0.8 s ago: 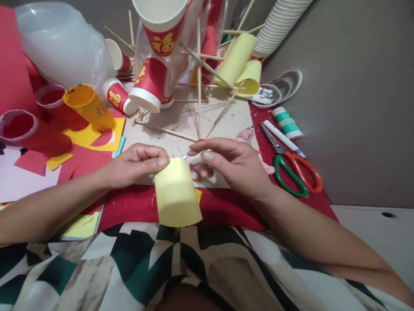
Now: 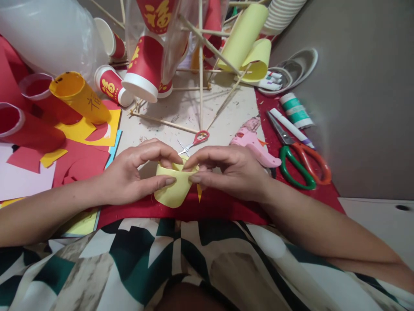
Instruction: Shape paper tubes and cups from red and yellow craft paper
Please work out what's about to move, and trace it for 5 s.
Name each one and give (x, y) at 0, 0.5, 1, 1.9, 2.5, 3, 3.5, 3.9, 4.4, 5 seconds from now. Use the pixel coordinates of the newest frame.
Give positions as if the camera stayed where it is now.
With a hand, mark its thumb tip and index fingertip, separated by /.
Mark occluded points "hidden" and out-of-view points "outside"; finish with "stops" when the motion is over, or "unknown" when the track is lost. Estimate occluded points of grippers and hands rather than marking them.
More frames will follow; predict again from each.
pale yellow paper tube: (174, 183) (174, 181) (175, 182) (179, 171) (176, 175) (179, 175) (179, 175) (182, 172) (178, 174) (177, 176)
left hand: (175, 182)/(182, 166) (179, 183)/(181, 180) (179, 181)/(176, 190) (183, 185)/(176, 192) (174, 178)/(169, 179) (179, 184)/(175, 184) (177, 180)/(169, 178) (179, 185)/(175, 185) (178, 180)/(172, 181) (180, 176)/(174, 179)
right hand: (187, 177)/(187, 176) (186, 180)/(188, 185) (184, 183)/(183, 187) (192, 185)/(182, 191) (190, 181)/(188, 181) (187, 186)/(187, 188) (190, 183)/(189, 188) (189, 186)/(186, 192) (189, 182)/(182, 178) (189, 178)/(190, 180)

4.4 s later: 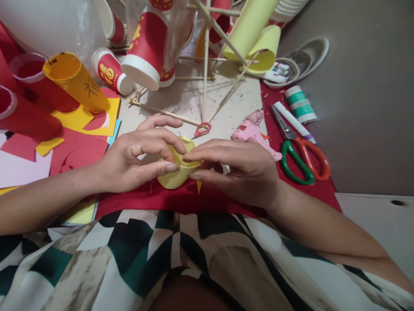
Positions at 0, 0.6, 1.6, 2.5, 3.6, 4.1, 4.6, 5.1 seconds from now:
left hand: (179, 170)/(172, 171) (181, 166)/(174, 169) (180, 165)/(177, 168) (183, 175)/(177, 175) (184, 176)/(176, 169) (184, 170)/(177, 165) (183, 169)/(179, 163) (182, 169)/(177, 171)
right hand: (189, 172)/(183, 168) (190, 168)/(190, 170) (191, 166)/(195, 173) (191, 169)/(192, 177) (190, 163)/(192, 172) (187, 168)/(184, 173) (187, 166)/(184, 169) (187, 167)/(187, 174)

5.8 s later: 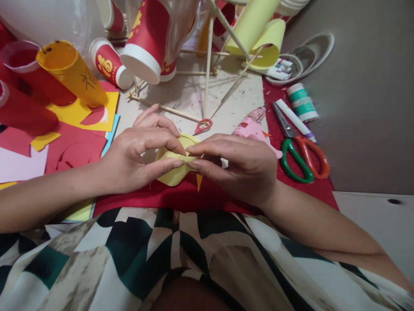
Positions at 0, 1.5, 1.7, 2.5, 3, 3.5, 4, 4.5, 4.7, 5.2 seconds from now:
pale yellow paper tube: (178, 161) (179, 161) (179, 161) (181, 158) (180, 162) (180, 156) (174, 166) (176, 167) (175, 169) (175, 165)
left hand: (184, 164)/(181, 156) (182, 165)/(184, 148) (181, 164)/(185, 149) (182, 171)/(181, 170) (184, 173)/(181, 171) (185, 171)/(181, 168) (185, 165)/(174, 162) (184, 171)/(178, 174) (181, 166)/(177, 167) (184, 167)/(178, 167)
right hand: (188, 162)/(187, 160) (189, 164)/(181, 171) (189, 165)/(180, 173) (190, 168)/(187, 173) (191, 171)/(188, 177) (189, 166)/(190, 172) (193, 165)/(197, 169) (188, 169)/(189, 176) (194, 165)/(197, 171) (189, 164)/(192, 170)

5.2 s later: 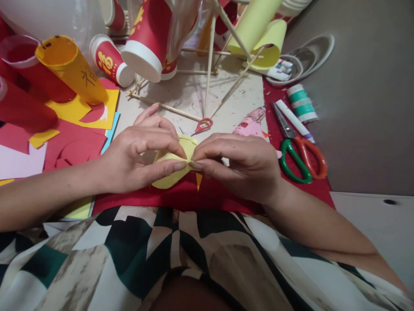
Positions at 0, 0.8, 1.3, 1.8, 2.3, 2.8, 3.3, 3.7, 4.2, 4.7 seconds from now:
left hand: (185, 165)/(179, 165) (184, 163)/(175, 162) (185, 169)/(180, 162) (186, 167)/(180, 165) (186, 170)/(178, 167) (185, 166)/(178, 167) (183, 164)/(172, 160) (185, 172)/(174, 174) (188, 169)/(181, 160) (185, 167)/(176, 170)
right hand: (190, 163)/(193, 169) (190, 164)/(191, 165) (193, 165)/(195, 172) (190, 165)/(190, 173) (189, 166)/(192, 169) (188, 165)/(188, 169) (193, 164)/(193, 164) (189, 170)/(190, 178) (189, 166)/(192, 167) (188, 166)/(192, 171)

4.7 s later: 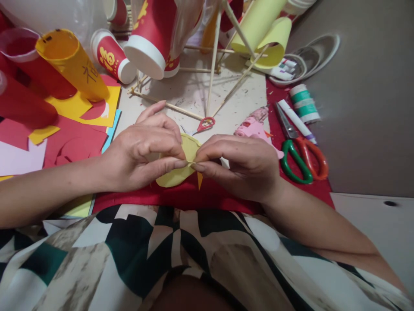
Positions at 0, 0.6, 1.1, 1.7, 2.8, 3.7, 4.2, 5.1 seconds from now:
pale yellow paper tube: (180, 161) (179, 164) (181, 160) (182, 166) (179, 161) (183, 158) (181, 160) (194, 143)
left hand: (188, 165)/(178, 169) (188, 159)/(182, 156) (186, 162)/(178, 167) (186, 170)/(178, 164) (188, 164)/(183, 158) (185, 167)/(180, 166) (186, 172)/(186, 155) (180, 168)/(193, 109)
right hand: (190, 165)/(195, 170) (196, 157)/(200, 164) (192, 162)/(197, 170) (196, 160)/(201, 169) (191, 159)/(195, 167) (189, 163)/(192, 172) (196, 160)/(199, 169) (203, 165)/(197, 172)

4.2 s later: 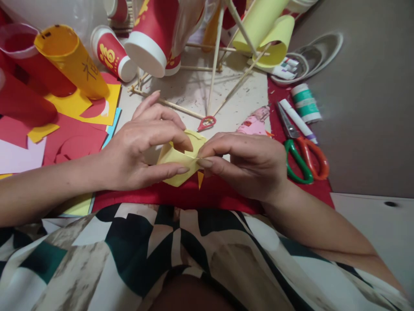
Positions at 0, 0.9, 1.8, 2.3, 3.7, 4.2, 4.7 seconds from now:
pale yellow paper tube: (182, 159) (195, 142) (180, 153) (183, 149) (161, 125) (163, 125) (164, 124)
left hand: (187, 172)/(187, 154) (181, 167)/(196, 107) (189, 168)/(196, 131) (191, 180)/(198, 128) (175, 158)/(164, 62) (177, 156)/(166, 86) (177, 152)/(164, 85)
right hand: (197, 159)/(200, 169) (204, 165)/(198, 171) (191, 173)/(188, 170) (201, 152)/(196, 155) (218, 126)/(212, 117) (214, 235)/(176, 212) (221, 198)/(204, 184)

